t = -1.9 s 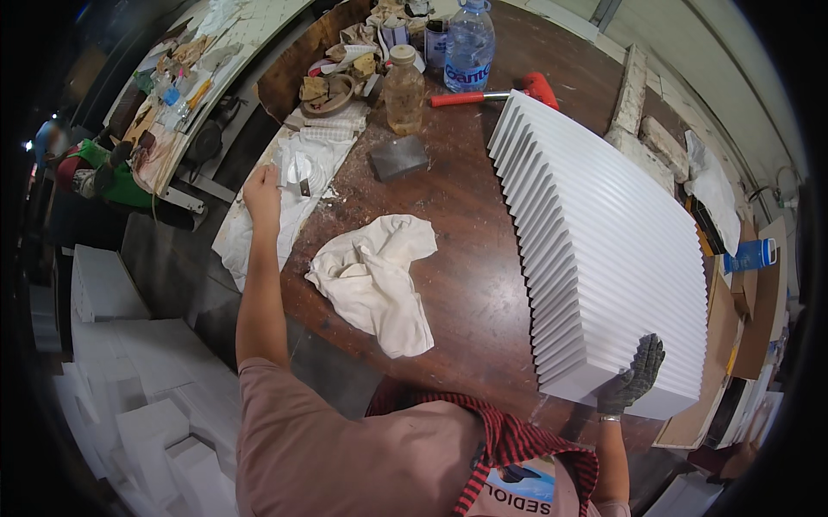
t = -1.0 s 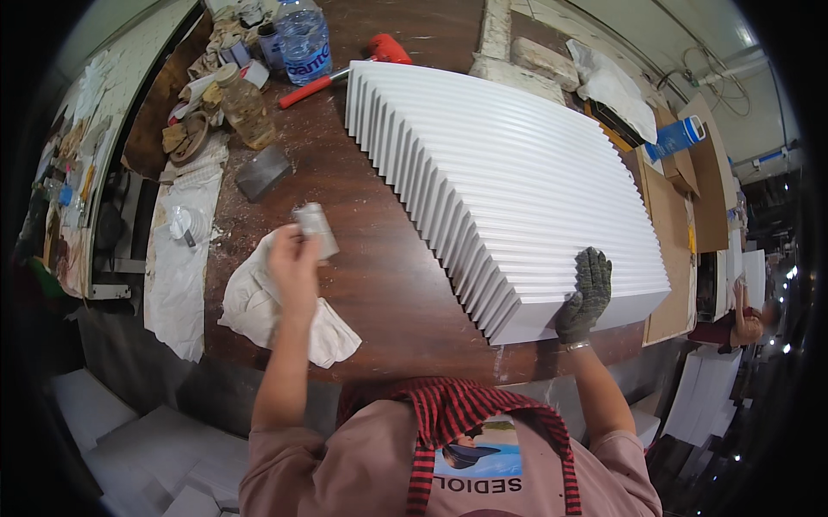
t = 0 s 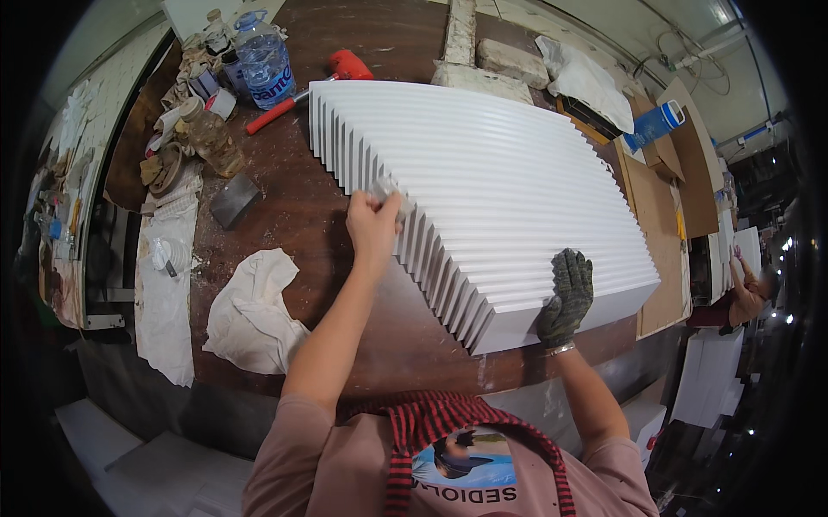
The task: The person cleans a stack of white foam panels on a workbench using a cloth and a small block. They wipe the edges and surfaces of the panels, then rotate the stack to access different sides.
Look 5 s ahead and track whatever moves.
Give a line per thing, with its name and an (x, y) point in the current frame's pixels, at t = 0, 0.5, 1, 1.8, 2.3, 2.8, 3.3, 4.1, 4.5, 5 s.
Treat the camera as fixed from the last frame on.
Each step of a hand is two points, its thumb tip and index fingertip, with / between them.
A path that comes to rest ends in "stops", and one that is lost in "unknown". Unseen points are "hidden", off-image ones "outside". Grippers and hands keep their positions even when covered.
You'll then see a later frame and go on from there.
small grey block: (389, 196) (381, 181) (376, 193) (349, 145) (336, 135) (329, 126) (322, 117) (304, 132) (295, 132) (305, 89)
left hand: (394, 200)/(378, 212) (387, 182)/(372, 192) (380, 191)/(366, 202) (355, 147)/(340, 158) (344, 140)/(332, 149) (332, 129)/(323, 140) (326, 124)/(318, 136) (309, 135)/(302, 145) (302, 130)/(292, 137) (303, 95)/(289, 104)

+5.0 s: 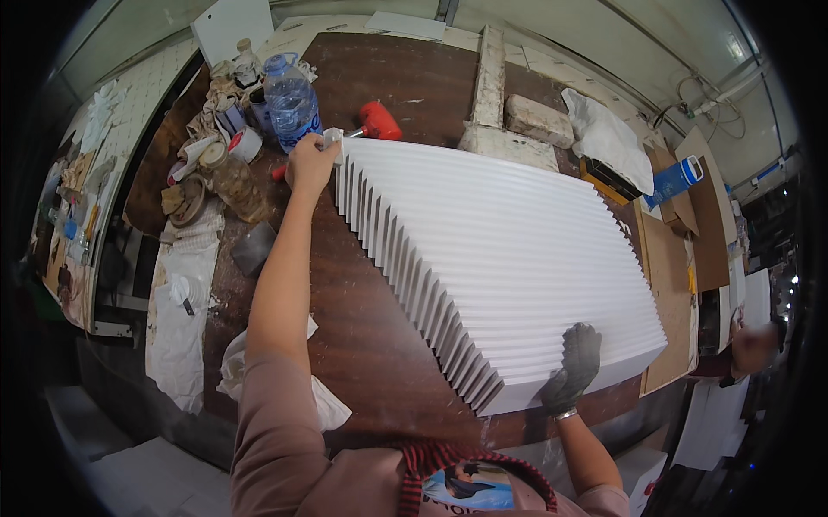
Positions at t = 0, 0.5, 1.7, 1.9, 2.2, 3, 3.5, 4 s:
small grey block: (333, 142) (330, 207) (197, 337) (200, 345) stops
white wiping cloth: (238, 367) (238, 367) (238, 367) (238, 367) (297, 376) (417, 341) (402, 344) (418, 322)
left hand: (330, 145)/(316, 152) (335, 199)/(321, 207) (212, 334)/(197, 333) (227, 348)/(200, 330) (297, 375)/(302, 353) (421, 330)/(429, 317) (410, 337)/(428, 322) (408, 323)/(417, 311)

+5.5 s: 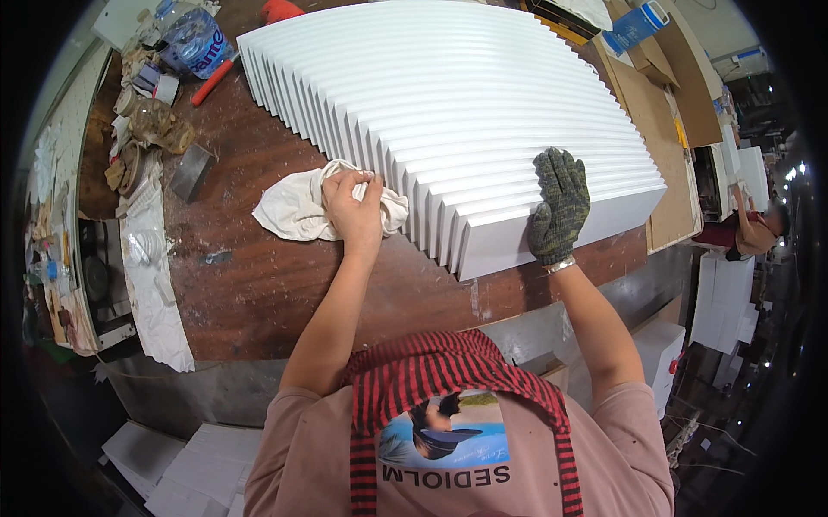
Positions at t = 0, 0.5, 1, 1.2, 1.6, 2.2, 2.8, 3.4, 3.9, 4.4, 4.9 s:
white wiping cloth: (320, 203) (320, 200) (318, 193) (318, 192) (319, 194) (320, 195) (320, 194) (372, 166) (419, 236) (432, 260) (369, 214)
left hand: (376, 181)/(368, 182) (377, 182)/(369, 182) (373, 180)/(367, 181) (376, 181)/(370, 182) (375, 181)/(370, 182) (377, 180)/(370, 181) (363, 182)/(361, 176) (411, 215)/(404, 196) (458, 267)/(451, 239) (450, 293)/(452, 281) (375, 216)/(378, 203)

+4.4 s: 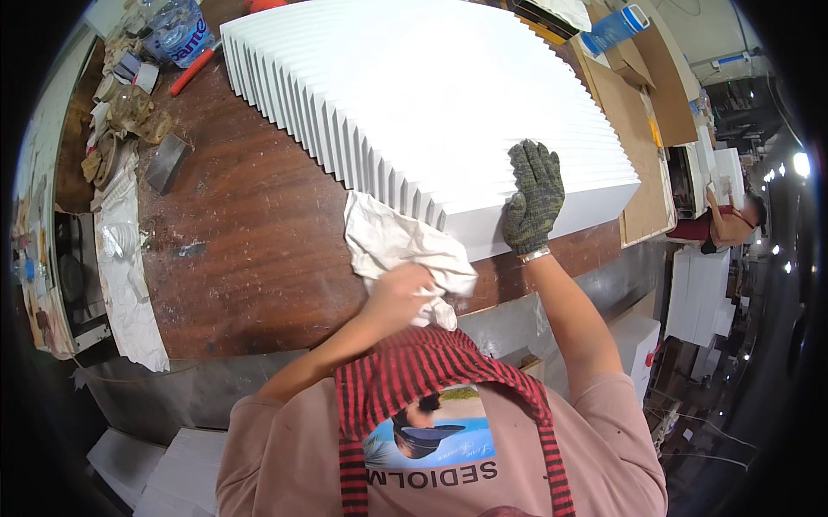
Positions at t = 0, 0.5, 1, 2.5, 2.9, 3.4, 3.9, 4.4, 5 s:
white wiping cloth: (406, 252) (342, 206) (321, 141) (287, 167) (288, 171) (289, 171) (290, 170) (313, 192) (283, 130)
left hand: (425, 284)/(427, 272) (349, 207)/(353, 194) (344, 173)/(345, 170) (355, 175)/(344, 172) (354, 176)/(345, 174) (356, 172)/(347, 174) (355, 175)/(349, 172) (353, 211)/(349, 187) (288, 142)/(282, 108)

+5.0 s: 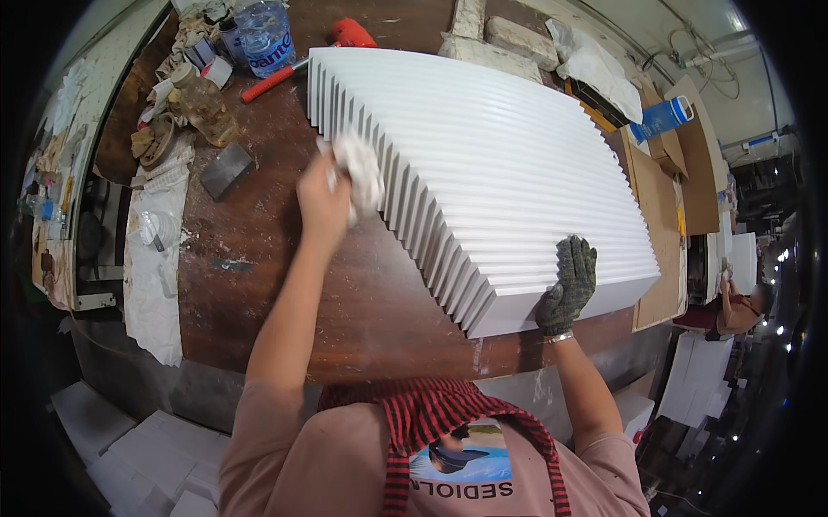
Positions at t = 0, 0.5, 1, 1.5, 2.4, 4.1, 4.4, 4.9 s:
white wiping cloth: (354, 176) (324, 85) (321, 60) (321, 65) (329, 117) (399, 276) (384, 309) (412, 312)
left hand: (357, 189)/(357, 154) (323, 101)/(319, 75) (309, 77)/(311, 55) (307, 75)/(313, 57) (338, 122)/(344, 94) (388, 283)/(389, 251) (398, 326)/(408, 306) (425, 315)/(418, 287)

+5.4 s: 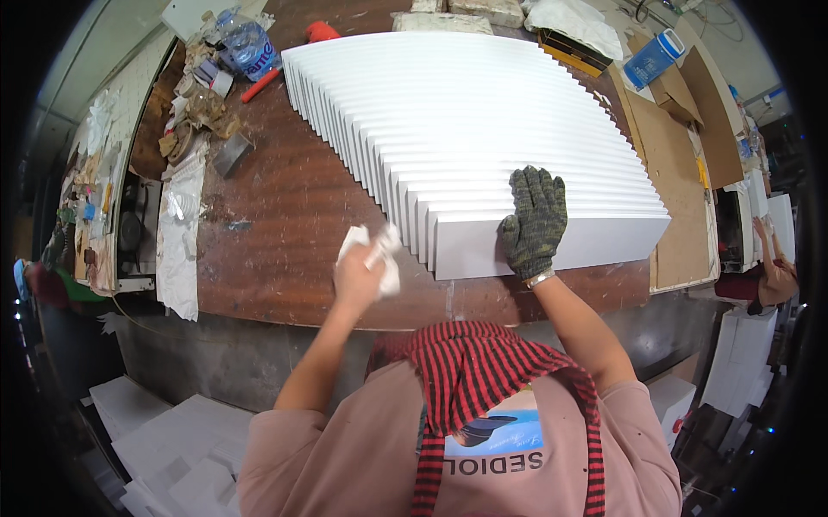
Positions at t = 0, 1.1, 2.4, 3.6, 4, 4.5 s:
white wiping cloth: (373, 258) (302, 141) (287, 234) (256, 210) stops
stack of white foam panels: (470, 145) (470, 145) (470, 145) (470, 145) (476, 158) (463, 161)
left hand: (377, 254)/(375, 232) (312, 160)/(300, 139) (287, 259)/(284, 243) (378, 214)/(359, 202) (375, 208)/(362, 201) (320, 202)/(343, 200)
right hand: (510, 209)/(519, 172) (511, 209)/(520, 173) (508, 207)/(519, 172) (694, 220)/(685, 207) (662, 188)/(638, 185) (621, 207)/(613, 192)

